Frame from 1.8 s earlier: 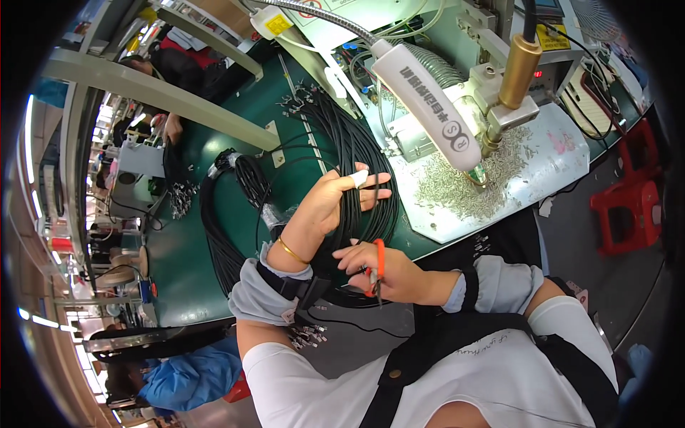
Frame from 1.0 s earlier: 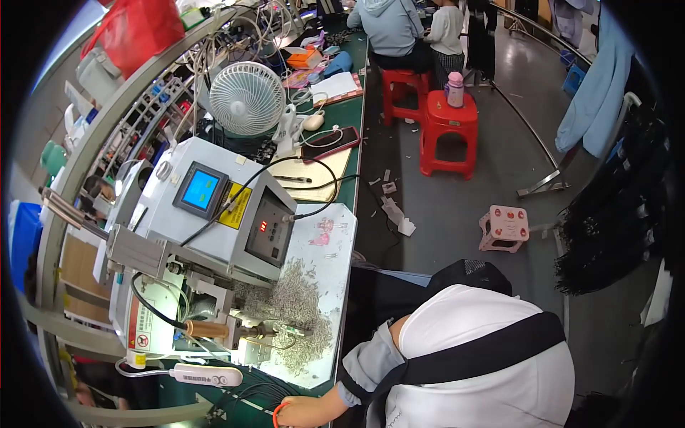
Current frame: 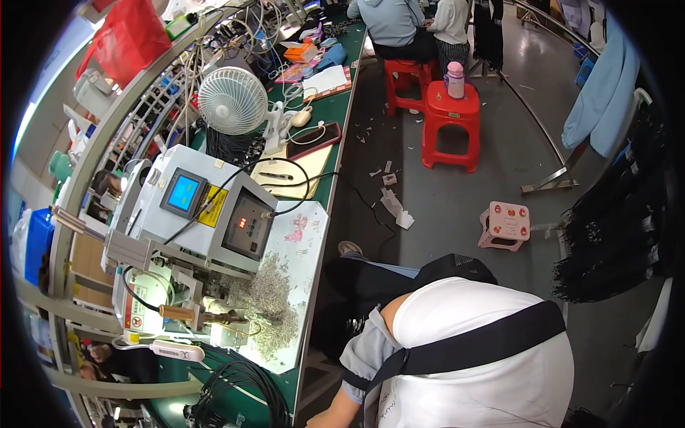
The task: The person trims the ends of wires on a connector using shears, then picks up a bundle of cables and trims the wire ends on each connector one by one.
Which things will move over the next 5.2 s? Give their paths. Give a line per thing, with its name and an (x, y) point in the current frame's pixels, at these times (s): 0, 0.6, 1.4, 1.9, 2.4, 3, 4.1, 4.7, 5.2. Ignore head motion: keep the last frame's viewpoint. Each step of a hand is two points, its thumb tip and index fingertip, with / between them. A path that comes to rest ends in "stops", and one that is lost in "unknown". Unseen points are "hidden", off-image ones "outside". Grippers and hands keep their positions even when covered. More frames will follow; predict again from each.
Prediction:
orange-handled shears: (281, 411) (320, 423) (325, 415) (329, 418) outside (359, 395) (347, 405) (308, 381) (327, 398)
left hand: outside outside outside outside/(289, 426) (308, 419)/(299, 414) outside (301, 421)/(284, 415) (313, 409)/(306, 402) (315, 408)/(303, 404)
right hand: outside outside/(319, 427) outside/(318, 427) outside/(330, 421) outside (361, 406)/(348, 409) (351, 411)/(349, 405) (305, 409)/(286, 407) (314, 413)/(299, 414)

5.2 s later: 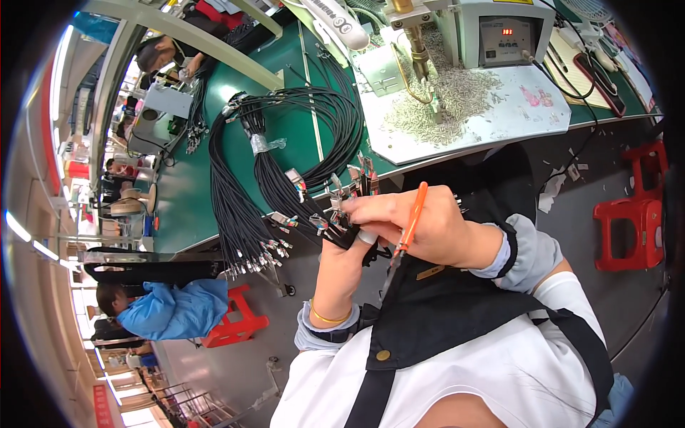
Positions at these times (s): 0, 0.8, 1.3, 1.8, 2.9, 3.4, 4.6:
orange-handled shears: (407, 235) (434, 220) (448, 204) (456, 168) (449, 179) (441, 182) (458, 177)
tied bundle of black cables with metal connectors: (300, 209) (302, 204) (305, 195) (313, 187) (321, 180) (326, 179) (334, 177)
left hand: (374, 222)/(369, 203) (419, 198)/(419, 175) (434, 188)/(434, 168) (425, 181)/(421, 171) (412, 176)/(411, 171) (417, 186)/(406, 168) (424, 184)/(412, 172)
right hand: (370, 227)/(365, 214) (422, 242)/(386, 179) (426, 214)/(405, 170) (444, 159)/(454, 166) (433, 173)/(435, 163) (430, 180)/(437, 172) (438, 181)/(440, 167)

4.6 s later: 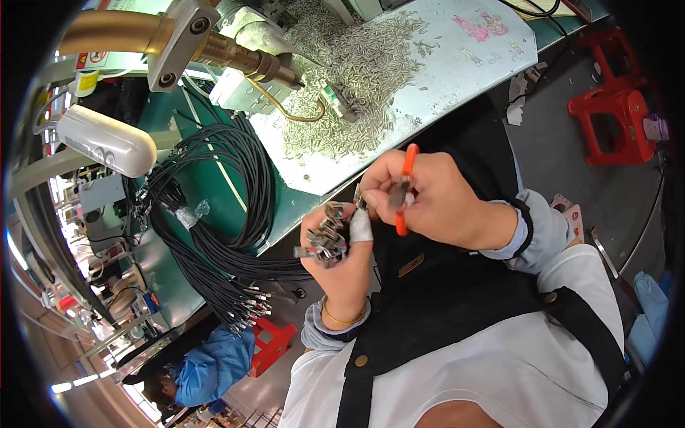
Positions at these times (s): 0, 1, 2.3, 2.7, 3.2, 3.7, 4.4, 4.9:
orange-handled shears: (404, 193) (403, 187) (350, 83) (348, 84) (376, 107) (380, 154) (399, 204) (406, 166)
tied bundle of black cables with metal connectors: (255, 267) (257, 266) (233, 230) (229, 217) (238, 245) (242, 263) stops
left hand: (363, 215)/(342, 209) (355, 211)/(340, 200) (310, 116)/(314, 117) (309, 119)/(310, 120) (305, 145)/(306, 140) (340, 192)/(326, 186) (349, 197)/(341, 188) (350, 193)/(342, 178)
right hand: (379, 207)/(375, 191) (376, 196)/(381, 192) (333, 93)/(347, 100) (346, 100)/(341, 101) (356, 118)/(360, 118) (360, 182)/(366, 181) (380, 183)/(360, 170) (371, 186)/(374, 176)

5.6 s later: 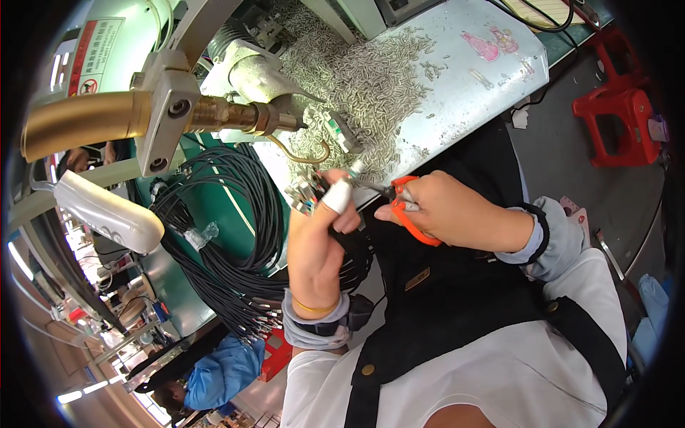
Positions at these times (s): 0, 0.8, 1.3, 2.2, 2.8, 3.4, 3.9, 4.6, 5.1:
orange-handled shears: (402, 203) (348, 114) (359, 126) (387, 185) (398, 238) (404, 202) (396, 212) (350, 109) (347, 116)
tied bundle of black cables with metal connectors: (255, 285) (241, 255) (244, 278) (257, 292) (257, 293) (256, 290) (253, 284) (242, 263) (237, 257)
left hand: (341, 187)/(340, 179) (313, 149)/(317, 144) (311, 166)/(318, 156) (360, 222)/(345, 217) (351, 227)/(345, 217) (350, 225)/(338, 213) (335, 207)/(328, 196) (313, 146)/(316, 139) (311, 152)/(314, 145)
right hand: (387, 214)/(411, 209) (348, 130)/(352, 125) (349, 145)/(355, 137) (354, 197)/(385, 232) (381, 220)/(376, 214) (378, 223)/(394, 208) (387, 227)/(412, 216) (348, 127)/(358, 127) (343, 131)/(364, 127)

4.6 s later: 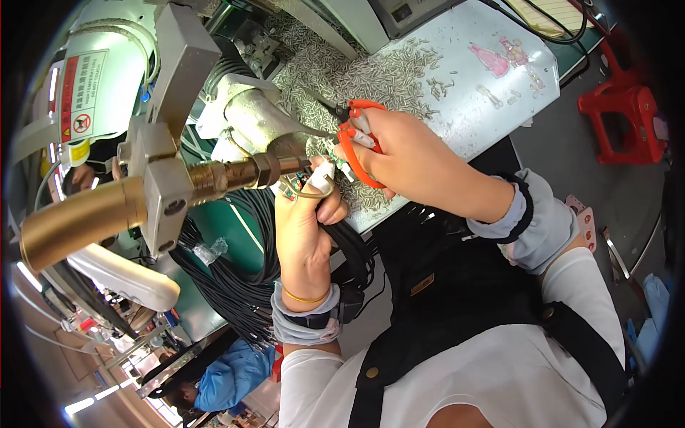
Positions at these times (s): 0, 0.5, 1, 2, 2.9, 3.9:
orange-handled shears: (354, 131) (351, 138) (390, 156) (403, 256) (402, 215) (410, 214)
tied bundle of black cables with metal connectors: (253, 289) (247, 284) (257, 302) (264, 310) (266, 312) (261, 301)
left hand: (317, 170)/(321, 162) (316, 176)/(319, 167) (319, 207)/(326, 198) (356, 251)/(345, 238) (364, 241)/(355, 235) (333, 193)/(332, 181)
right hand: (353, 150)/(363, 149) (348, 155)/(369, 149) (376, 172)/(388, 159) (387, 241)/(367, 231) (386, 218)/(387, 217) (387, 228)/(407, 237)

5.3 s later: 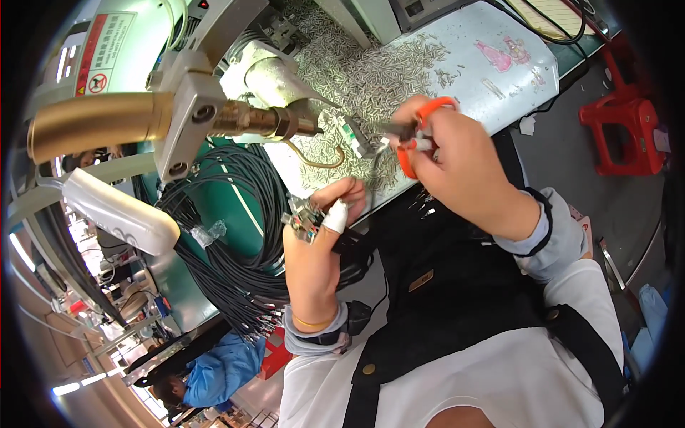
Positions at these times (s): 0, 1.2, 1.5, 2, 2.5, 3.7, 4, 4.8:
orange-handled shears: (415, 135) (403, 206) (397, 202) (413, 247) (413, 239) (418, 244) (413, 241) (413, 204)
tied bundle of black cables with metal connectors: (255, 282) (267, 294) (266, 292) (267, 292) (269, 293) (270, 287) stops
left hand: (345, 205)/(348, 186) (353, 238)/(352, 226) (367, 234)/(348, 221) (356, 235)/(348, 225) (356, 238)/(350, 222) (377, 240)/(367, 225) (377, 239)/(364, 226) (372, 233)/(357, 220)
right hand: (396, 153)/(398, 144) (374, 222)/(389, 216) (370, 222)/(388, 238) (391, 228)/(363, 226) (384, 223)/(377, 215) (403, 228)/(397, 221) (398, 229)/(394, 221) (388, 217)/(387, 219)

